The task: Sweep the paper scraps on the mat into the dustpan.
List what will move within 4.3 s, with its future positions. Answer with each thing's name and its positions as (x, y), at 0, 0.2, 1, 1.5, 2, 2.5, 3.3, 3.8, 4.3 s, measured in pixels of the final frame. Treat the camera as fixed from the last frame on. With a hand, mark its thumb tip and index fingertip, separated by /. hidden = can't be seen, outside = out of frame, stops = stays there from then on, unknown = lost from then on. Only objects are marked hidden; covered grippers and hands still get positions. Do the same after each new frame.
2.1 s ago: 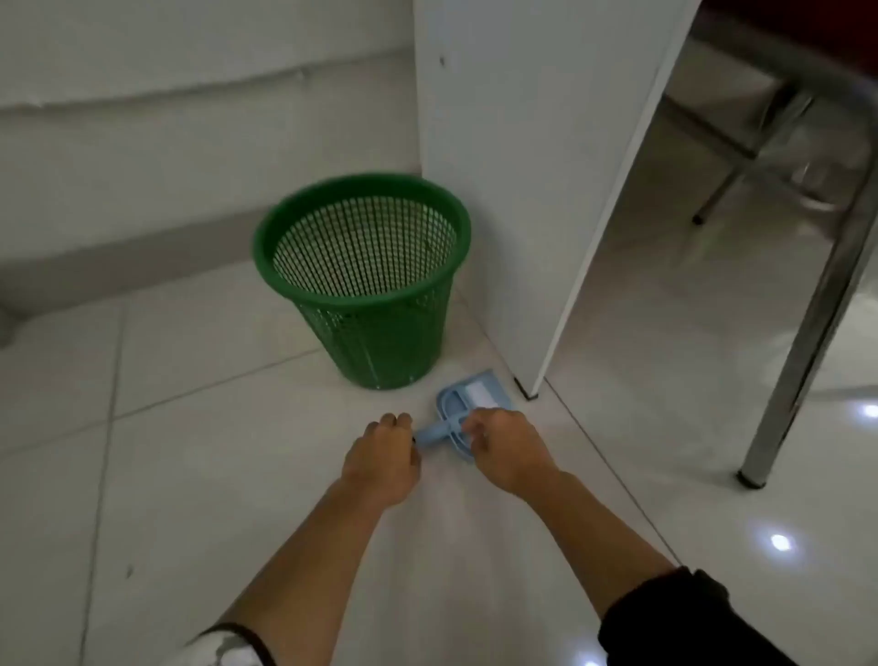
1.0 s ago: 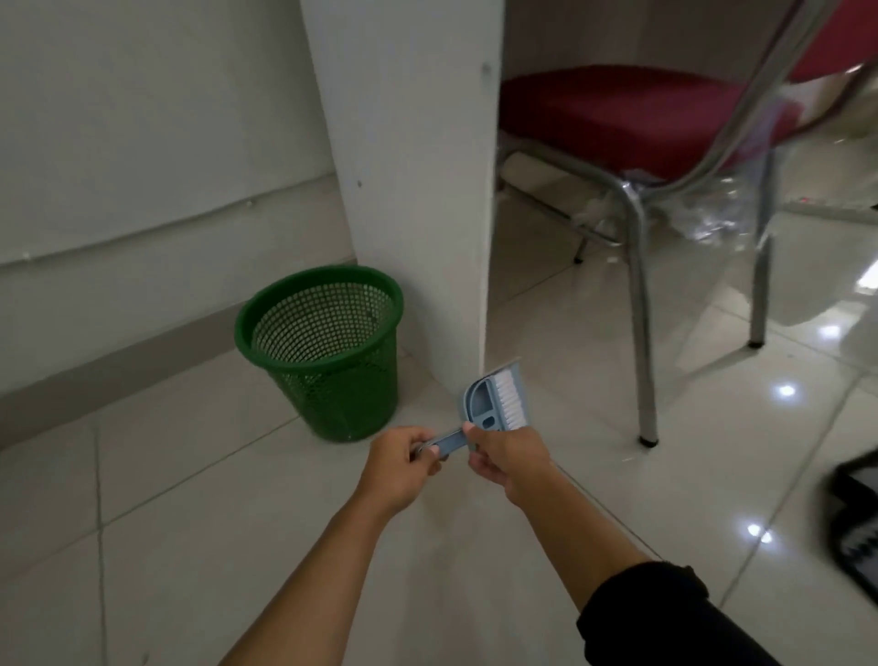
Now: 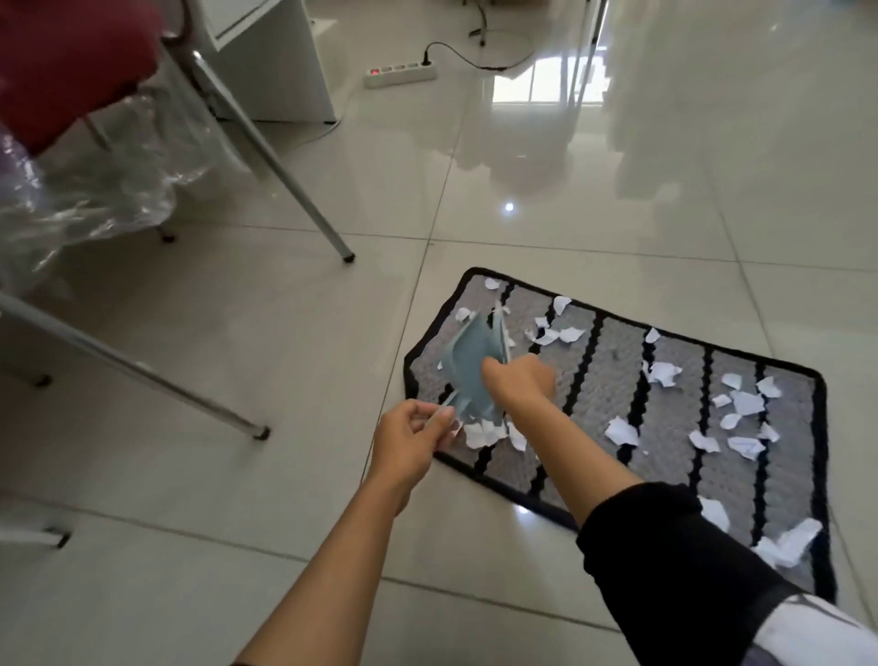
light blue dustpan: (471, 364) (463, 351) (428, 351) (413, 373) (400, 390) (406, 398) (450, 386) (472, 375) (467, 373)
small blue hand broom: (499, 338) (508, 311) (472, 308) (486, 347) (475, 340) (457, 397) (516, 334) (529, 313) (512, 301)
white paper scraps: (604, 391) (604, 391) (604, 391) (604, 391) (604, 391) (510, 418) (522, 404) (523, 395) (521, 392)
left hand: (451, 407)/(448, 415) (435, 376)/(437, 387) (383, 362)/(397, 369) (367, 370)/(373, 388) (348, 381)/(360, 388) (350, 385)/(361, 390) (393, 380)/(403, 388) (420, 361)/(422, 374) (416, 359)/(419, 367)
right hand: (488, 365)/(497, 382) (511, 333)/(519, 339) (497, 309)/(499, 306) (514, 334)/(509, 329) (502, 341)/(494, 330) (475, 374)/(470, 372) (541, 326)/(543, 326) (554, 310)/(559, 321) (540, 307)/(535, 309)

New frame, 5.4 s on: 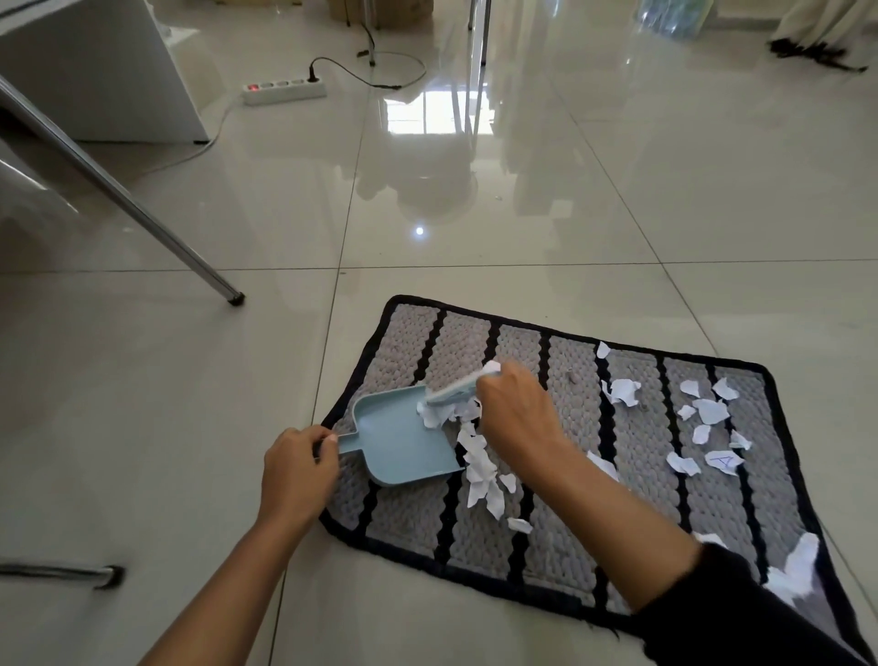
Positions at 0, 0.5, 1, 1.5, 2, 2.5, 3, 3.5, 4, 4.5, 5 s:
light blue dustpan: (401, 437) (407, 455) (409, 473) (409, 471) (407, 485) (408, 482) (409, 482) (421, 500) (421, 497) (437, 499) (463, 508)
small blue hand broom: (460, 389) (450, 420) (455, 447) (471, 421) (508, 457) (492, 406) (506, 429) (496, 463) (488, 453) (548, 435) (542, 493)
white paper scraps: (475, 450) (463, 460) (446, 483) (461, 474) (460, 498) (457, 495) (462, 505) (460, 533) (449, 532) (477, 531) (507, 548)
left hand: (326, 431)/(335, 439) (334, 443)/(347, 458) (330, 468)/(335, 483) (331, 462)/(338, 479) (352, 497)/(348, 481) (347, 493)/(345, 465) (349, 491)/(348, 467) (355, 499)/(356, 478) (354, 499)/(353, 474) (371, 505)/(375, 486) (398, 510)/(401, 486)
right hand: (495, 387)/(484, 388) (479, 419)/(477, 423) (481, 447)/(477, 446) (501, 423)/(496, 420) (514, 488)/(532, 480) (491, 420)/(508, 422) (515, 480)/(522, 467) (504, 511)/(509, 511) (493, 502)/(500, 488) (560, 471)/(569, 470) (548, 503)/(554, 512)

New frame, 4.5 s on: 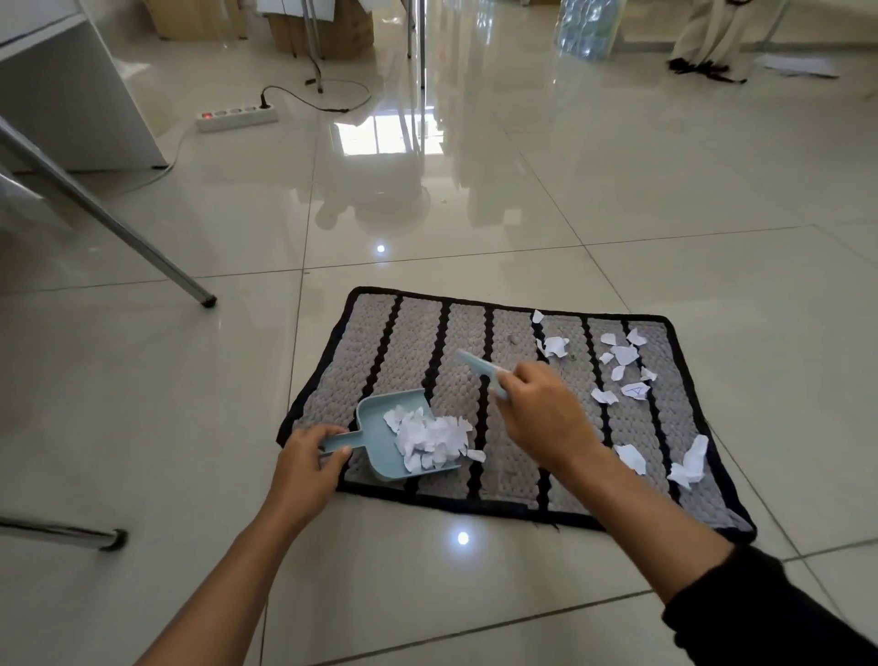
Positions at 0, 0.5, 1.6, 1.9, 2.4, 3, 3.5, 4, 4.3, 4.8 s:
light blue dustpan: (402, 435) (424, 440) (423, 441) (422, 440) (427, 427) (504, 380) (510, 390) stops
small blue hand broom: (484, 368) (483, 412) (486, 395) (451, 397) (518, 364) (541, 311) (549, 339) (560, 347) (567, 335) (611, 329)
white paper scraps: (431, 438) (450, 443) (432, 448) (427, 445) (431, 430) (509, 383) (514, 394) stops
left hand: (346, 444)/(348, 430) (369, 445)/(371, 427) (369, 449)/(367, 431) (369, 448)/(367, 429) (370, 435)/(373, 417) (460, 388)/(460, 375) (465, 401)/(464, 387) stops
right hand: (496, 395)/(502, 394) (487, 417)/(494, 427) (494, 385)/(495, 402) (453, 393)/(461, 414) (528, 336)/(530, 357) (556, 318)/(545, 308) (570, 349)/(563, 335) (583, 372)/(575, 352) (576, 362)/(572, 346) (627, 349)/(620, 337)

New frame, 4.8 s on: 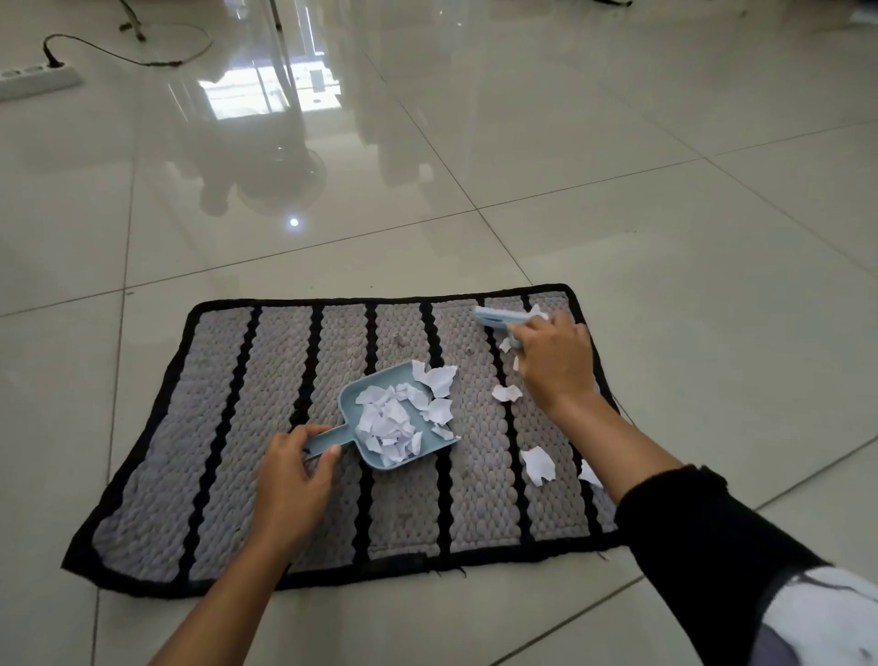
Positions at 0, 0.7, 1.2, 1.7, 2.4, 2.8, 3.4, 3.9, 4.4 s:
light blue dustpan: (391, 416) (424, 407) (438, 400) (446, 398) (450, 392) (451, 392) (453, 390) (456, 390) (464, 409)
small blue hand broom: (502, 319) (487, 352) (537, 319) (528, 335) (542, 290) (533, 311) (513, 319) (530, 305) (513, 347)
white paper scraps: (403, 412) (438, 403) (453, 399) (462, 395) (461, 392) (461, 391) (465, 388) (471, 388) (478, 407)
left hand: (334, 441)/(332, 422) (368, 420)/(369, 403) (386, 414)/(384, 398) (390, 414)/(387, 395) (397, 401)/(392, 384) (397, 399)/(393, 384) (399, 398)/(395, 383) (402, 399)/(400, 383) (408, 414)/(408, 397)
right hand: (521, 341)/(514, 326) (510, 363)/(506, 353) (562, 346)/(553, 325) (555, 353)/(549, 340) (560, 314)/(549, 298) (561, 340)/(554, 326) (545, 324)/(534, 324) (554, 306)/(547, 320) (534, 335)/(539, 361)

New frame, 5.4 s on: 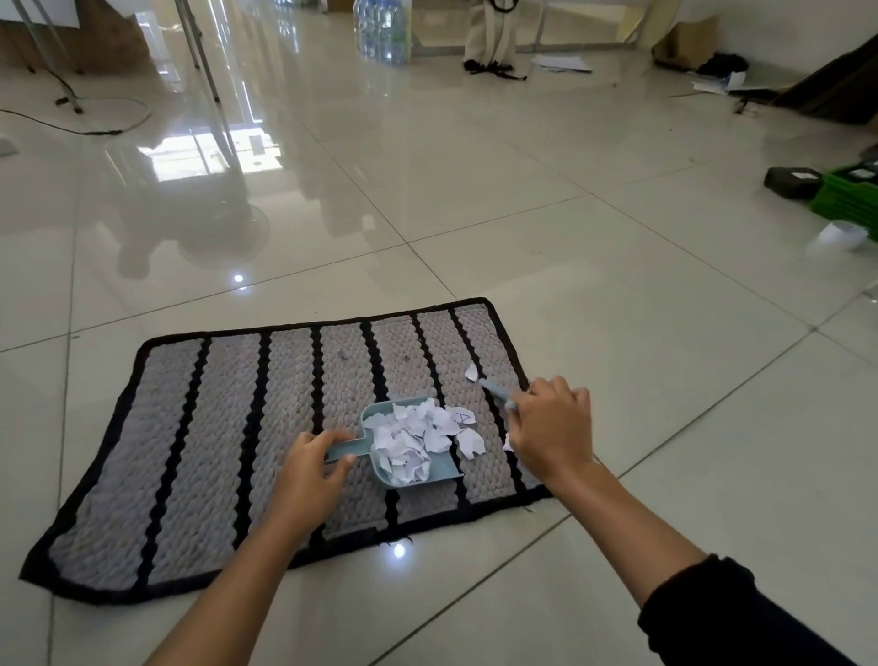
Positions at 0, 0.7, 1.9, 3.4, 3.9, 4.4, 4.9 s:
light blue dustpan: (407, 444) (412, 437) (399, 449) (383, 452) (289, 447) (364, 474) (377, 469)
small blue hand broom: (497, 393) (457, 369) (429, 385) (401, 414) (300, 415) (421, 397) (409, 420)
white paper scraps: (417, 437) (413, 429) (399, 446) (378, 442) (289, 437) (368, 469) (380, 465)
left hand: (353, 451)/(354, 432) (360, 445)/(357, 431) (343, 464)/(339, 449) (346, 466)/(346, 451) (246, 492)/(243, 472) (306, 505)/(308, 488) (322, 500)/(318, 484)
right hand: (513, 399)/(517, 410) (470, 362)/(481, 391) (452, 383)/(438, 376) (394, 452)/(412, 463) (322, 469)/(328, 469) (432, 401)/(442, 420) (424, 410)/(431, 434)

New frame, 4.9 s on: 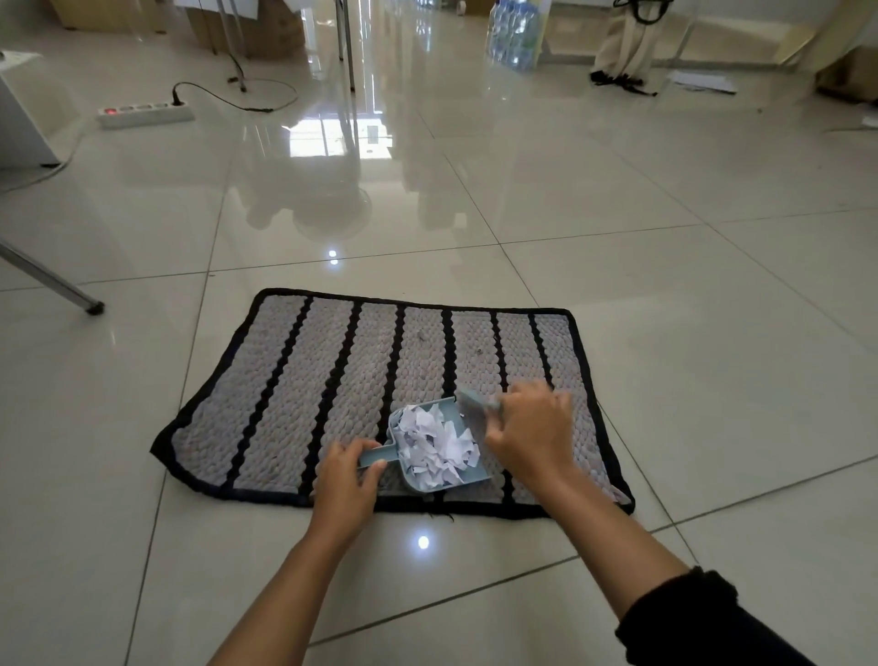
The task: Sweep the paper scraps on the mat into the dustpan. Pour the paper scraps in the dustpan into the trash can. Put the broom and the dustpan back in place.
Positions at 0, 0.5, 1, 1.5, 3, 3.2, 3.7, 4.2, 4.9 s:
light blue dustpan: (435, 445) (385, 435) outside hidden hidden hidden outside outside outside
small blue hand broom: (475, 405) (400, 401) outside hidden hidden hidden outside outside outside
white paper scraps: (434, 445) (384, 435) outside hidden hidden hidden hidden hidden hidden
left hand: (382, 458)/(381, 444) (333, 459)/(334, 441) outside unknown
right hand: (491, 400)/(493, 424) (414, 435)/(422, 437) outside unknown

